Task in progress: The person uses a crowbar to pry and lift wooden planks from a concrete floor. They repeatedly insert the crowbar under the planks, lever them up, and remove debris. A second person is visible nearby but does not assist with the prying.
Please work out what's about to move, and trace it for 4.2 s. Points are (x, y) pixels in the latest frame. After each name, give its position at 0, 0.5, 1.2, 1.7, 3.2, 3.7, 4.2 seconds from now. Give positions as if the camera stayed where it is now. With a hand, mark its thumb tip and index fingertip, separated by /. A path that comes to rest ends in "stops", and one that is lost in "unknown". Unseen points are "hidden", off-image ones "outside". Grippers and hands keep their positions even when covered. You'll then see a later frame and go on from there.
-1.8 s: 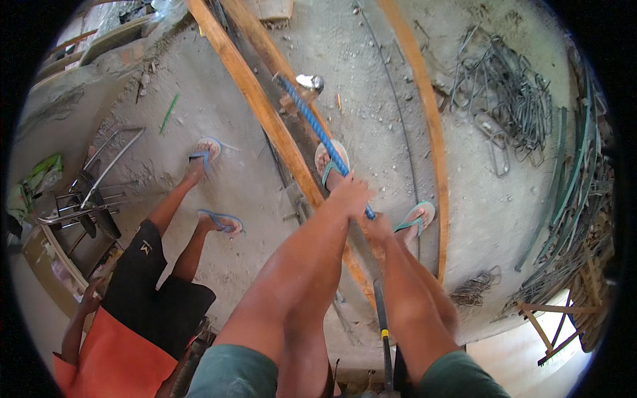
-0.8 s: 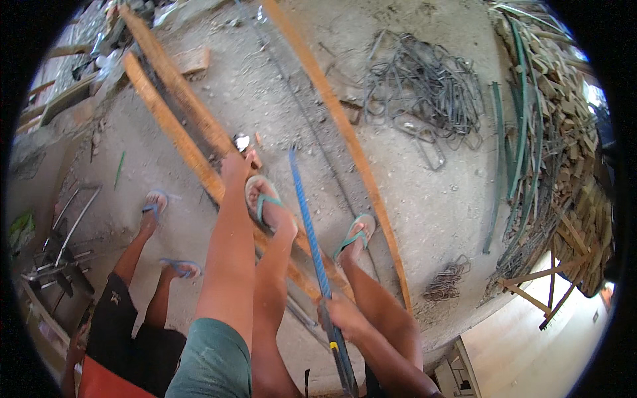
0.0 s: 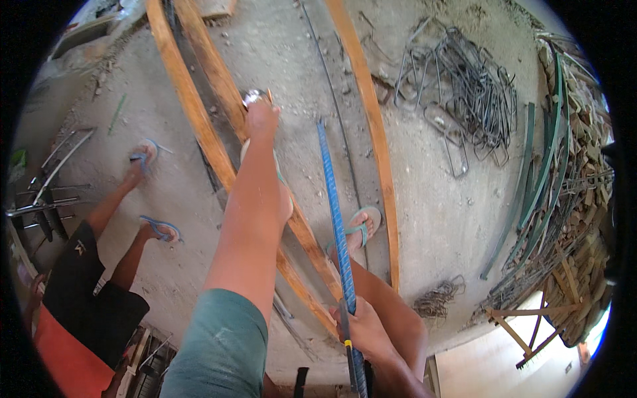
blue rebar crowbar: (341, 249) (337, 247) (360, 318) (326, 285) (322, 285) (322, 289) (329, 293)
small wooden block with black end: (257, 101) (279, 113) (353, 294) (322, 261) (307, 261) (309, 250) (308, 267)
long wooden plank: (384, 174) (384, 174) (384, 174) (384, 174) (387, 190) (392, 186) (424, 229)
left hand: (278, 111)/(255, 106) (281, 119)/(274, 122) (337, 258)/(353, 254) (298, 240)/(323, 249) (274, 242)/(306, 254) (282, 229)/(300, 240) (287, 229)/(312, 222)
right hand: (331, 308)/(342, 317) (329, 293)/(336, 302) (349, 344)/(353, 338) (398, 206)/(408, 204) (373, 185)/(393, 180) (387, 182)/(408, 177) (331, 325)/(343, 318)

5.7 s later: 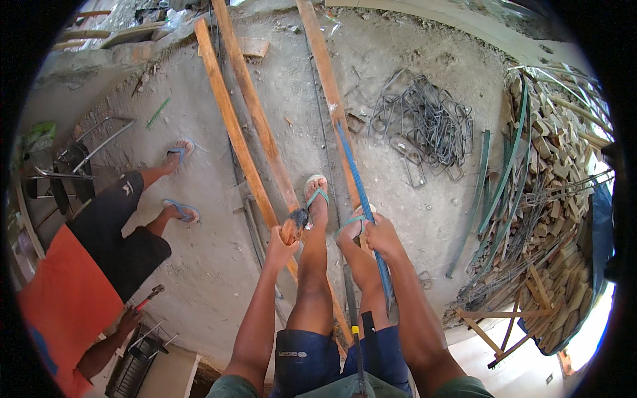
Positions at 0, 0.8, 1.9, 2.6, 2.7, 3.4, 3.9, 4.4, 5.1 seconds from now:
blue rebar crowbar: (367, 211) (368, 211) (373, 206) (375, 204) (370, 206) (356, 198) (350, 195) (373, 242) (376, 238)
small wooden block with black end: (293, 227) (313, 222) (313, 234) (346, 126) stops
left hand: (297, 241)/(283, 228) (318, 233)/(308, 226) (317, 248)/(301, 231) (338, 136)/(330, 127) (335, 135)/(329, 124) (362, 241)/(360, 240) (365, 225)/(364, 221) (377, 281)/(381, 272) (343, 137)/(327, 125)
right hand: (366, 222)/(367, 216) (367, 217)/(363, 217) (373, 223)/(369, 220) (385, 238)/(389, 234) (379, 238)/(382, 236) (368, 265)/(372, 270) (361, 248)/(364, 250) (373, 288)/(375, 287) (382, 279)/(381, 290)

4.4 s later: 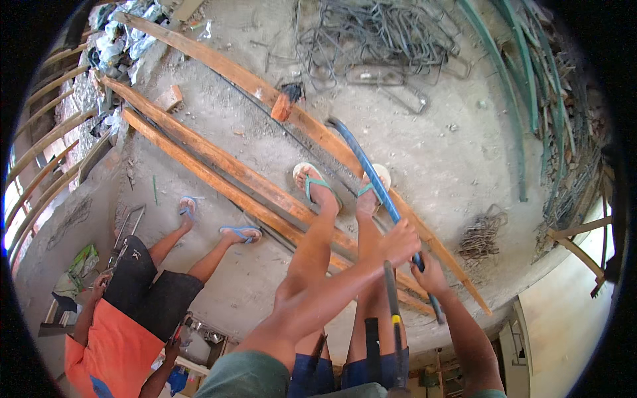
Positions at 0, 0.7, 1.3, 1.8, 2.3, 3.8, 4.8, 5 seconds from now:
blue rebar crowbar: (392, 211) (382, 210) (308, 169) (328, 169) (332, 149) (393, 294) (338, 283) (345, 269)
small wooden block with black end: (286, 102) (287, 101) (293, 110) (285, 99) (278, 100) (206, 222) (555, 226) (561, 271)
left hand: (410, 260)/(413, 246) (298, 111)/(277, 110) (305, 124)/(289, 118) (296, 115)/(283, 113) (345, 185)/(357, 168) (194, 234)/(193, 231) (560, 223)/(551, 187) (574, 265)/(564, 243)
right hand: (411, 268)/(418, 263) (400, 268)/(402, 283) (316, 194)/(323, 213) (337, 211)/(348, 222) (371, 195)/(389, 196) (386, 297)/(380, 303) (337, 286)/(322, 283) (352, 269)/(340, 264)

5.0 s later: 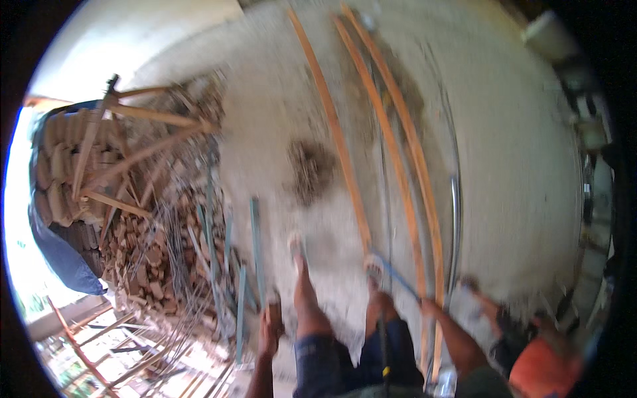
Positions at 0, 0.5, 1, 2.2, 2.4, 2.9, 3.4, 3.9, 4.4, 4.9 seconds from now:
blue rebar crowbar: (420, 300) (386, 279) (373, 278) (380, 278) (379, 281) (371, 276) (363, 271) (383, 292) (386, 300) (369, 280)
small wooden block with black end: (275, 311) (219, 288) (239, 265) (363, 239) (365, 226) (364, 228) (364, 228) (359, 222) (324, 244) (315, 241)
left hand: (265, 320)/(269, 309) (212, 293)/(212, 292) (232, 277)/(226, 263) (354, 245)/(354, 234) (357, 235)/(357, 226) (360, 270)/(368, 263) (372, 290)/(377, 286) (360, 233)/(350, 223) (323, 252)/(313, 250) (311, 249)/(308, 239)
right hand: (416, 303)/(420, 302) (387, 284)/(390, 284) (371, 280)/(374, 282) (381, 292)/(385, 289) (382, 299)/(386, 294) (372, 301)/(377, 303) (370, 306)/(372, 307) (385, 325)/(388, 327) (385, 318)/(390, 324) (369, 294)/(369, 297)

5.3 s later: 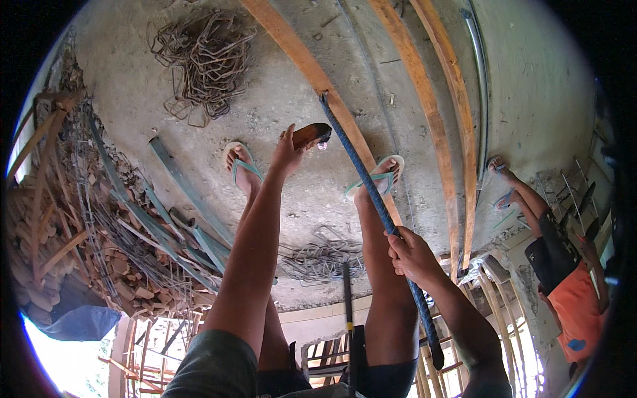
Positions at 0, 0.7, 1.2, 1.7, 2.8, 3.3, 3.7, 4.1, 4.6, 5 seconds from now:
blue rebar crowbar: (384, 217) (395, 208) (377, 187) (364, 179) (359, 165) (395, 202) (403, 238) (427, 290) (391, 228) (387, 29)
small wooden block with black end: (310, 135) (338, 103) (335, 104) (335, 101) (322, 103) (323, 98) (254, 154) (133, 249) (90, 193) (55, 107)
left hand: (304, 147)/(293, 128) (332, 120)/(321, 104) (315, 145)/(303, 127) (333, 126)/(315, 111) (388, 185)/(391, 177) (328, 112)/(308, 94) (264, 173)/(245, 168) (134, 250)/(140, 248) (90, 218)/(100, 217) (46, 124)/(61, 118)
right hand: (390, 236)/(385, 239) (411, 248)/(414, 239) (397, 230)/(404, 234) (380, 221)/(390, 223) (388, 212)/(391, 211) (409, 252)/(412, 251) (399, 250)/(403, 260) (414, 287)/(413, 286) (376, 241)/(376, 248) (387, 38)/(410, 60)

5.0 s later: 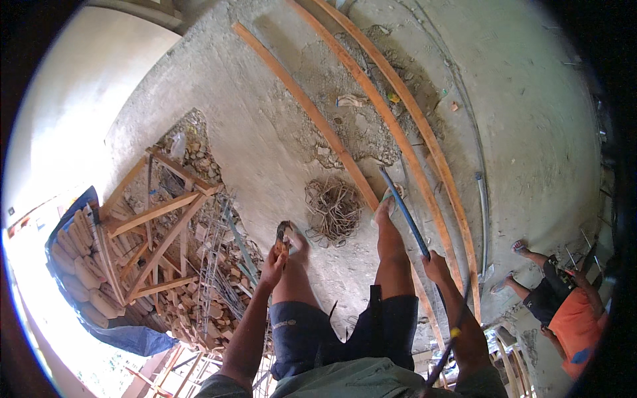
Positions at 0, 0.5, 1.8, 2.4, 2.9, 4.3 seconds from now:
blue rebar crowbar: (424, 249) (383, 215) (384, 209) (377, 208) (383, 214) (413, 235)
small wooden block with black end: (281, 242) (300, 232) (350, 162) (349, 165) (349, 165) (339, 176)
left hand: (283, 253)/(281, 246) (302, 239)/(297, 239) (351, 173)/(335, 162) (375, 202)/(373, 201) (380, 209)/(382, 204) (345, 182)/(336, 172)
right hand: (422, 257)/(429, 258) (382, 223)/(389, 221) (395, 228)/(401, 223) (388, 234)/(395, 235) (398, 238)/(403, 239) (414, 253)/(420, 255)

